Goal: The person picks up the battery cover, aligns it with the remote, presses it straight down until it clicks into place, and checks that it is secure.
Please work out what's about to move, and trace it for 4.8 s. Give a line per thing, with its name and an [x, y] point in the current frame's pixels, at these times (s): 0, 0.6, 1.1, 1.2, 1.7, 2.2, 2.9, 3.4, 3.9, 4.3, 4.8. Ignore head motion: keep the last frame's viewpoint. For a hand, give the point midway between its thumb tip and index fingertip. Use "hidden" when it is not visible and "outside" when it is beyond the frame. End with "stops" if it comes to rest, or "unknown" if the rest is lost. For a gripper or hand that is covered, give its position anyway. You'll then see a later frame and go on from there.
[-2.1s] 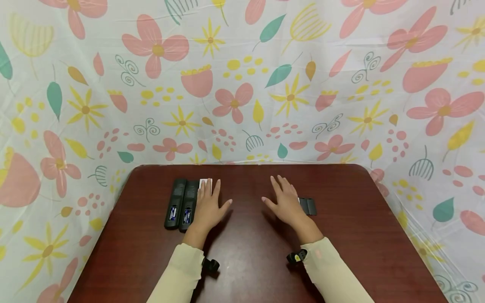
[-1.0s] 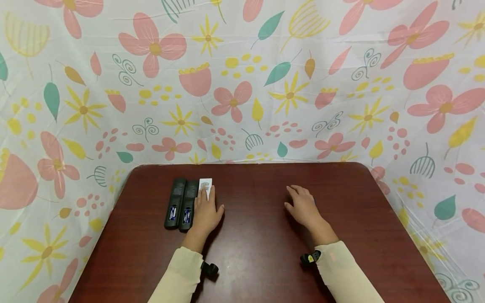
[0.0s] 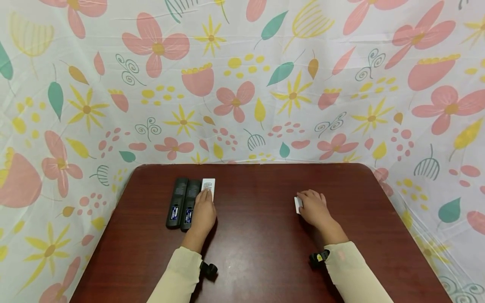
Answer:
white remote control: [207, 197] [208, 198] [210, 198] [210, 198] [212, 199] [215, 202] [217, 203] [226, 202] [235, 203] [239, 204] [243, 205]
white battery cover: [298, 205] [297, 204] [296, 205] [297, 204] [294, 201] [291, 200] [285, 199] [274, 201] [266, 205] [259, 207] [253, 208]
left hand: [219, 196] [219, 198] [221, 199] [220, 199] [221, 197] [220, 194] [222, 194] [229, 194] [239, 198] [243, 199] [248, 200]
right hand: [306, 200] [306, 201] [304, 200] [303, 200] [301, 199] [298, 199] [290, 197] [279, 198] [272, 201] [266, 202] [261, 202]

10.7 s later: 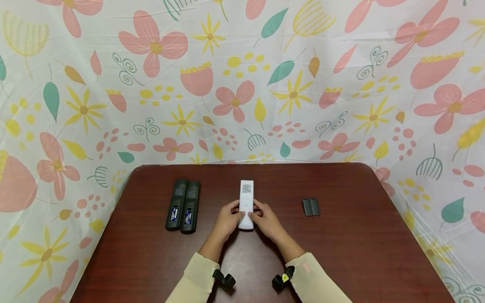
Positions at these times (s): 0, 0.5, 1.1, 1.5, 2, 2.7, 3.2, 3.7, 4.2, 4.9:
left hand: [250, 207] [250, 207] [250, 208] [250, 208] [251, 208] [249, 208] [246, 206] [239, 203] [230, 198] [208, 197]
right hand: [259, 206] [259, 206] [260, 208] [260, 208] [260, 208] [260, 208] [263, 209] [271, 207] [284, 205] [307, 205]

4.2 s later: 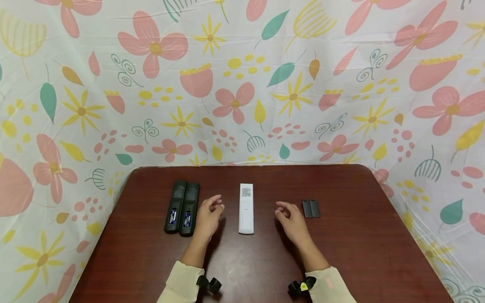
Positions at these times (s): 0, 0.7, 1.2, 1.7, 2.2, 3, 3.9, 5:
black remote control: [175, 207] [175, 207] [175, 207] [176, 206] [176, 206] [176, 205] [176, 204] [184, 198]
black battery cover: [307, 209] [307, 209] [307, 209] [307, 208] [307, 207] [301, 210] [297, 208] [296, 206]
left hand: [229, 200] [208, 199] [187, 200] [180, 205] [179, 208] [180, 207] [177, 206] [188, 199]
right hand: [284, 207] [307, 207] [317, 207] [318, 208] [317, 209] [312, 210] [308, 210] [306, 204]

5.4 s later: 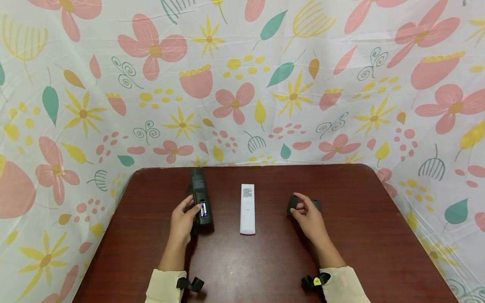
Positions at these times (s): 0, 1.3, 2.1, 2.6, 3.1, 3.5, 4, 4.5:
black remote control: [201, 196] [238, 199] [246, 199] [248, 200] stops
black battery cover: [292, 205] [264, 209] [250, 211] [248, 212] [248, 212] [248, 213] [248, 216] [249, 219]
left hand: [205, 199] [242, 202] [250, 203] [251, 203] [250, 203] [250, 202] [251, 204] [253, 205]
right hand: [301, 201] [273, 204] [260, 205] [257, 205] [257, 206] [256, 207] [258, 206] [262, 200]

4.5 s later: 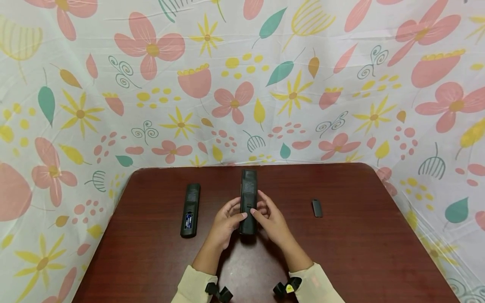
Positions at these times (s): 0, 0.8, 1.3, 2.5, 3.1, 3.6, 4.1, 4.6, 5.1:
black remote control: [249, 202] [249, 204] [249, 204] [250, 206] [252, 206] [256, 205] [262, 204] [266, 205] [267, 208]
black battery cover: [249, 220] [248, 221] [249, 222] [250, 223] [252, 223] [256, 222] [263, 220] [267, 220] [269, 221]
left hand: [252, 206] [252, 207] [253, 208] [253, 208] [255, 209] [257, 211] [262, 215] [267, 218] [271, 222]
right hand: [262, 200] [262, 202] [262, 203] [263, 203] [265, 204] [269, 203] [274, 201] [279, 202] [279, 204]

